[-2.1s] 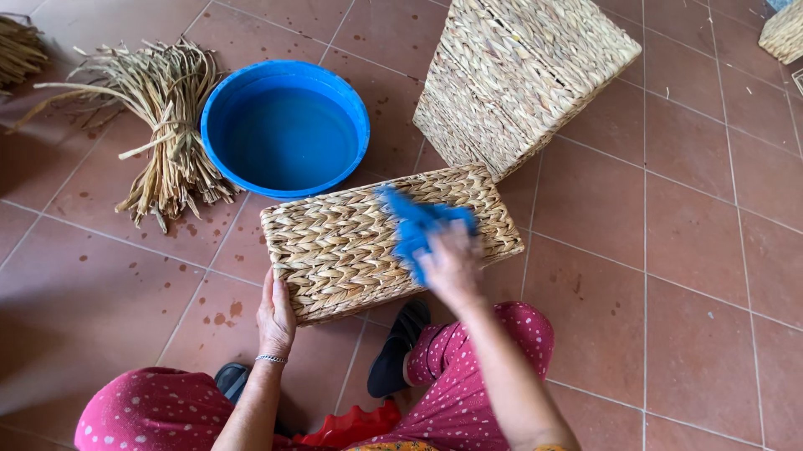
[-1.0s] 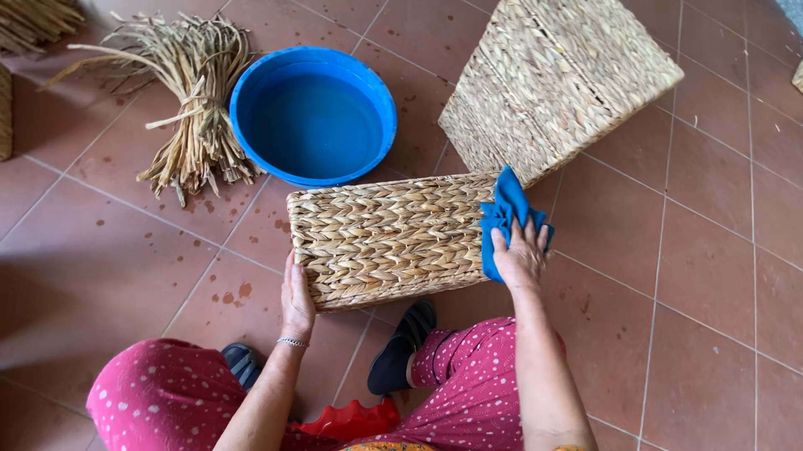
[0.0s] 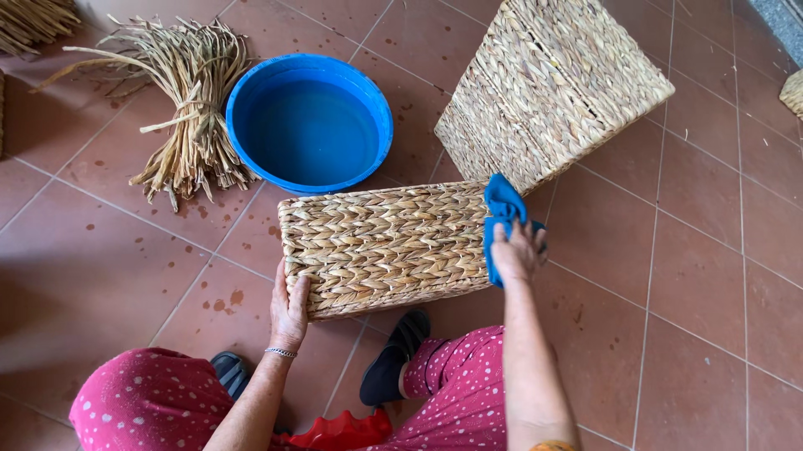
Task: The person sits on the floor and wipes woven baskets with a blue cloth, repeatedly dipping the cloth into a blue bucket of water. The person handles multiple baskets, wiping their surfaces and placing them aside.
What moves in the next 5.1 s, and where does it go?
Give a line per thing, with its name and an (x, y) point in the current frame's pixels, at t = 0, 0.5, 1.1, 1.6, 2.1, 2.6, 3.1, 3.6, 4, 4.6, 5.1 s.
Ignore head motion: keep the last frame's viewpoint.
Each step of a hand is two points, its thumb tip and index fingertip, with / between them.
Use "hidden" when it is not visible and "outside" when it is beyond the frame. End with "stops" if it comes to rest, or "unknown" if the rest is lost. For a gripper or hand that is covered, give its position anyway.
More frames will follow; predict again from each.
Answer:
blue cloth: (504, 219) (321, 244) (474, 227) (377, 253) (468, 252) (434, 264) (552, 263) (535, 280) (507, 242) (353, 279) (460, 242)
small rectangular woven basket: (395, 248) (414, 246) (407, 246) (403, 241) (411, 247) (412, 256) (414, 250) (411, 266) (405, 288) (413, 266) (405, 265)
left hand: (305, 279)/(287, 256) (302, 280)/(285, 258) (306, 273)/(292, 256) (297, 272)/(290, 254) (296, 269)/(288, 254) (294, 272)/(291, 261) (322, 327)/(298, 276) (326, 305)/(306, 287) (316, 260)/(289, 251) (313, 290)/(295, 274) (303, 289)/(305, 281)
right hand: (497, 221)/(517, 209) (313, 295)/(299, 260) (447, 243)/(462, 220) (372, 293)/(386, 261) (431, 281)/(446, 262) (425, 287)/(439, 266) (572, 270)/(566, 265) (561, 269)/(548, 264) (504, 244)/(515, 236) (349, 316)/(349, 290) (420, 252)/(451, 228)

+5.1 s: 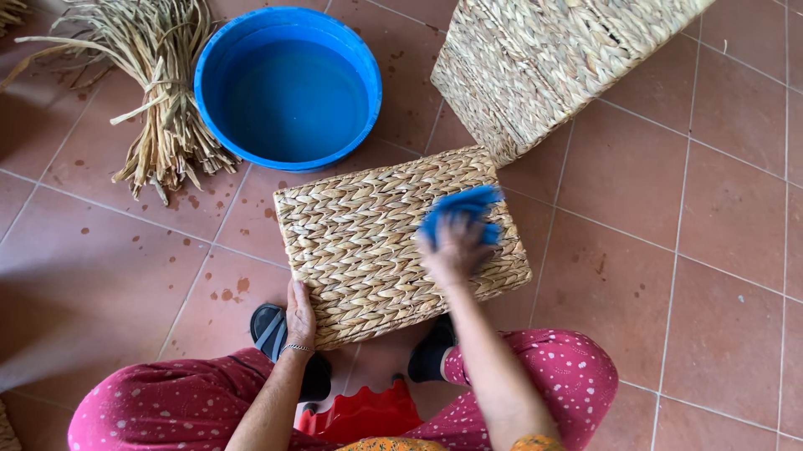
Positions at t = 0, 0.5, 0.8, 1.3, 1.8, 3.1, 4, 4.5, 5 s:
blue cloth: (459, 213) (407, 203) (479, 194) (334, 219) (376, 253) (359, 217) (273, 107) (282, 104) (282, 84)
left hand: (298, 283)/(301, 272) (293, 282)/(301, 271) (299, 282)/(302, 268) (302, 283)/(304, 272) (299, 280)/(305, 271) (367, 229)/(344, 200) (305, 157)/(296, 120) (279, 121)/(285, 94) (281, 57)/(239, 11)
right hand: (416, 230)/(447, 198) (397, 220)/(404, 200) (449, 188)/(476, 173) (336, 255)/(336, 236) (374, 288)/(371, 282) (386, 223)/(369, 197) (393, 228)/(390, 222) (383, 172)/(380, 164) (267, 100)/(286, 40)

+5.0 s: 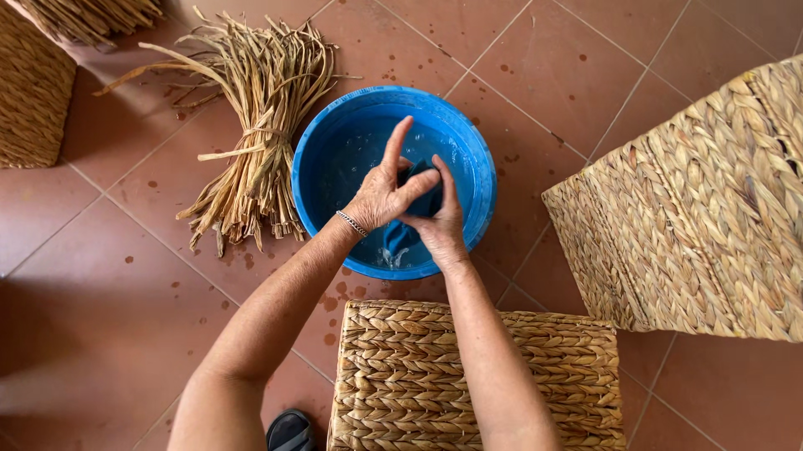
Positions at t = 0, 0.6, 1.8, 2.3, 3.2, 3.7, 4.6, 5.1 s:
blue cloth: (414, 207) (417, 206) (433, 210) (425, 198) (517, 413) outside outside (467, 427)
left hand: (428, 185)/(402, 118) (408, 213)/(424, 193) (448, 235)/(440, 237) (432, 226)/(409, 206) (463, 343)/(480, 315) outside/(492, 412) (351, 400)/(327, 373) (341, 412)/(348, 386)
right hand: (388, 216)/(436, 159) (427, 192)/(429, 175) (420, 185)/(431, 178) (408, 182)/(426, 164) (540, 431)/(554, 374) outside outside (428, 431)/(452, 409)

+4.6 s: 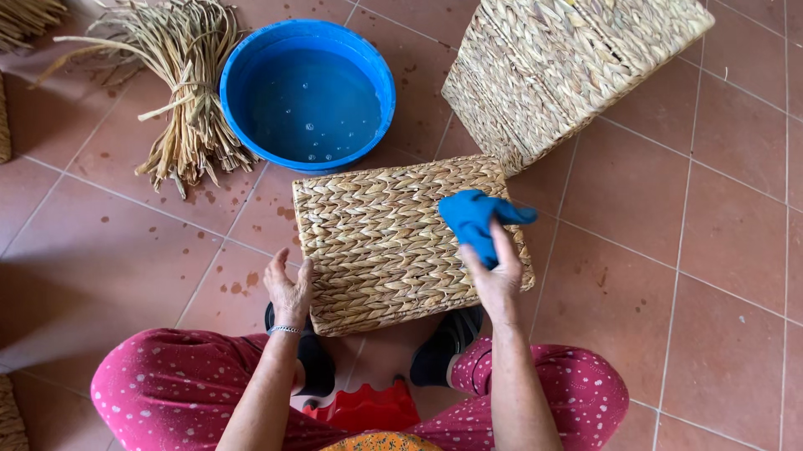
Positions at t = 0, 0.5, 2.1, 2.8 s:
blue cloth: (479, 222) (398, 245) (383, 224) (429, 268)
left hand: (310, 263)/(287, 253) (306, 274)/(309, 263) (314, 280)/(309, 271) (320, 273)/(307, 268)
right hand: (457, 253)/(482, 221) (371, 259)/(383, 235) (380, 240)/(378, 235) (393, 289)/(403, 254)

